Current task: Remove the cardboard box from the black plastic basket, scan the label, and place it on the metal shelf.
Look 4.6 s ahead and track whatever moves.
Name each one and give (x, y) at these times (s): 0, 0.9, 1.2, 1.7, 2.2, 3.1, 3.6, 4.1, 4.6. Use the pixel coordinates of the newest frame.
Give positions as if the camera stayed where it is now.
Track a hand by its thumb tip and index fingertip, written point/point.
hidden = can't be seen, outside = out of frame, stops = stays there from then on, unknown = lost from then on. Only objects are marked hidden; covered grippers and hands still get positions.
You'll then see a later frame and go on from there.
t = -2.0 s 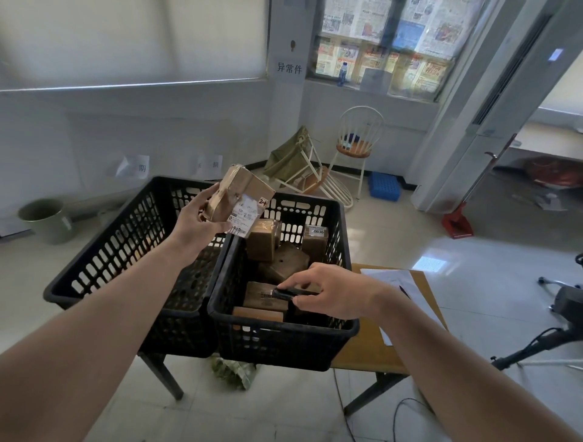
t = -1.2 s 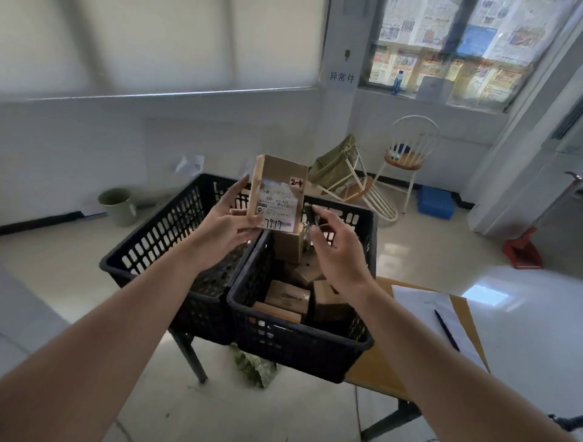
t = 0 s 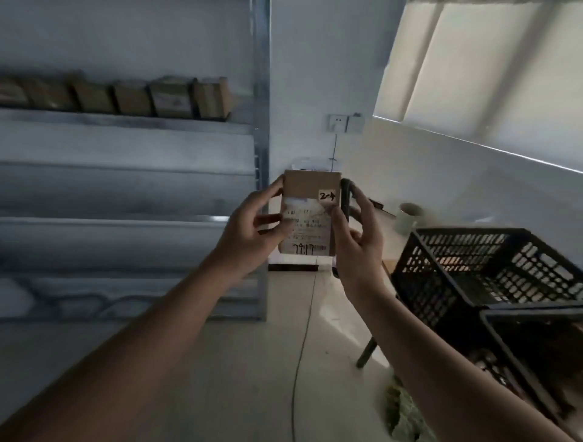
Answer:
small cardboard box marked 2-4 and 7917: (310, 212) outside outside outside outside outside outside outside outside
black handheld barcode scanner: (343, 214) outside outside outside outside outside outside outside outside
left hand: (293, 220)/(284, 177) outside outside outside outside outside outside outside outside
right hand: (337, 206)/(351, 184) outside outside outside outside outside outside outside outside

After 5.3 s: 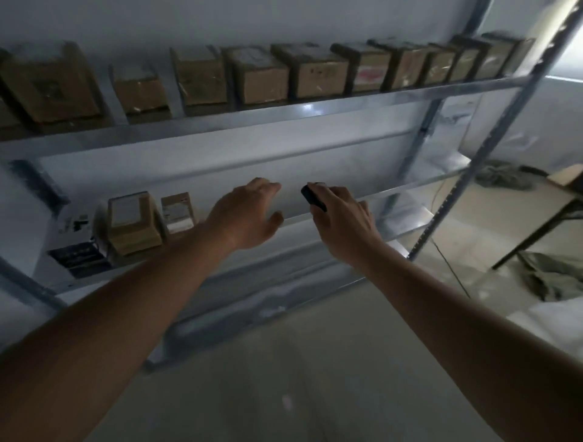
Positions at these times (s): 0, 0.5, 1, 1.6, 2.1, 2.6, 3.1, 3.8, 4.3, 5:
black handheld barcode scanner: (314, 198) (581, 221) outside outside outside outside outside outside outside outside
left hand: (282, 212)/(278, 179) (534, 218)/(526, 183) outside outside outside outside outside outside outside outside
right hand: (314, 206)/(311, 182) (582, 230)/(575, 201) outside outside outside outside outside outside outside outside

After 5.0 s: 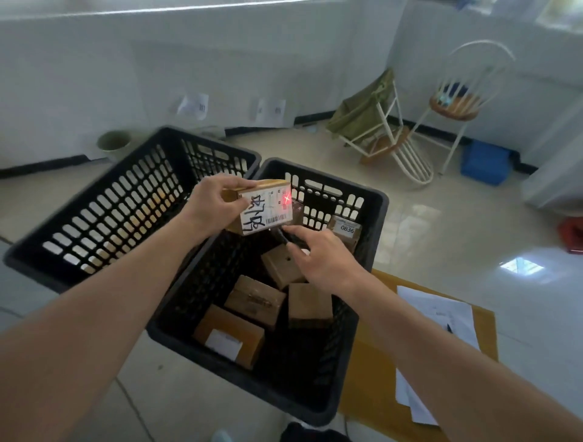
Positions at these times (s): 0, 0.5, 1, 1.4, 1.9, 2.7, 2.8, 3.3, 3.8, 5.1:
yellowish cardboard box with bold handwriting on label: (261, 207) (220, 196) (181, 204) (144, 206) (27, 226) hidden hidden hidden hidden hidden
black handheld barcode scanner: (291, 237) (265, 247) (237, 265) (192, 303) (136, 264) hidden hidden hidden hidden hidden
left hand: (249, 199)/(257, 182) (202, 191)/(211, 173) (162, 196)/(172, 176) (126, 204)/(134, 184) outside/(17, 177) unknown
right hand: (288, 239)/(285, 219) (261, 253)/(255, 231) (239, 277)/(233, 251) (186, 314)/(186, 282) (117, 269)/(131, 240) unknown

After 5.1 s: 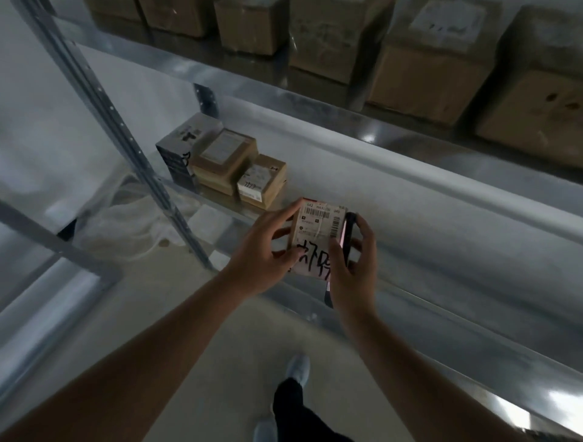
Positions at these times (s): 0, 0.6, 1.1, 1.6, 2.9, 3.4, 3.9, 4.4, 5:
yellowish cardboard box with bold handwriting on label: (317, 239) (301, 191) (294, 188) (292, 189) (273, 203) hidden hidden hidden hidden
black handheld barcode scanner: (344, 246) (324, 205) (317, 202) (315, 201) (509, 338) hidden hidden hidden hidden
left hand: (300, 248)/(297, 198) (289, 197)/(292, 166) (283, 201)/(294, 167) (283, 201)/(290, 170) (450, 296)/(503, 265) unknown
right hand: (337, 240)/(356, 219) (317, 198)/(333, 186) (313, 196)/(327, 184) (309, 195)/(324, 183) (497, 339)/(538, 312) unknown

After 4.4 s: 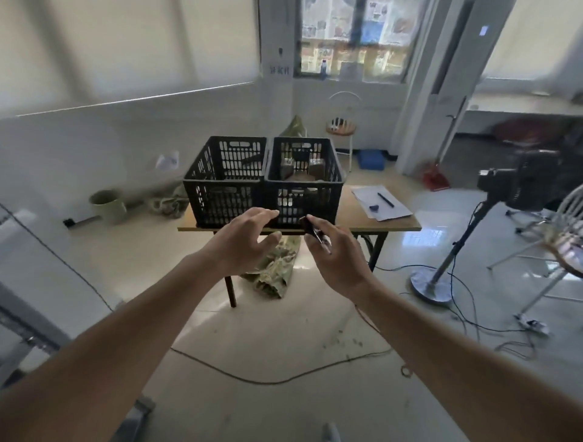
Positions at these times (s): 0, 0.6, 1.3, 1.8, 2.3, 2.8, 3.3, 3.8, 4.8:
taped cardboard box marked 1512: (287, 168) (287, 168) (287, 168) (287, 165) (287, 173) (291, 169) (299, 174) (294, 175) (285, 134)
black handheld barcode scanner: (316, 233) (329, 164) (312, 151) (306, 155) (309, 159) (310, 152) (313, 148) (312, 149) (306, 136)
left hand: (278, 231)/(273, 208) (306, 164)/(300, 155) (294, 150)/(291, 146) (292, 160)/(287, 159) (295, 167)/(281, 165) (290, 168)/(290, 153) (297, 164)/(292, 164) (295, 165)/(285, 156) (282, 129)/(290, 117)
right hand: (307, 234)/(310, 213) (324, 163)/(324, 155) (309, 150)/(310, 148) (303, 152)/(304, 151) (307, 155)/(310, 156) (308, 148)/(311, 150) (310, 145)/(313, 147) (310, 146)/(311, 149) (304, 135)/(300, 132)

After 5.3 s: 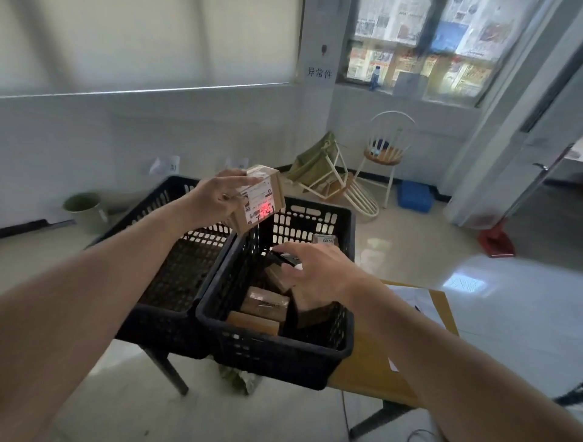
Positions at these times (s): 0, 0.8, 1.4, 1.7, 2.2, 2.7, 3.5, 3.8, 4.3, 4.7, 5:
taped cardboard box marked 1512: (256, 198) (261, 184) (173, 206) (68, 288) hidden hidden hidden hidden hidden hidden hidden
black handheld barcode scanner: (284, 259) (308, 205) (213, 186) (125, 235) hidden hidden hidden hidden hidden hidden hidden
left hand: (242, 199)/(265, 181) (245, 185)/(253, 145) (159, 233)/(132, 172) (62, 332)/outside unknown
right hand: (280, 261)/(273, 243) (302, 203)/(304, 182) (209, 189)/(200, 158) (118, 250)/(92, 208) unknown

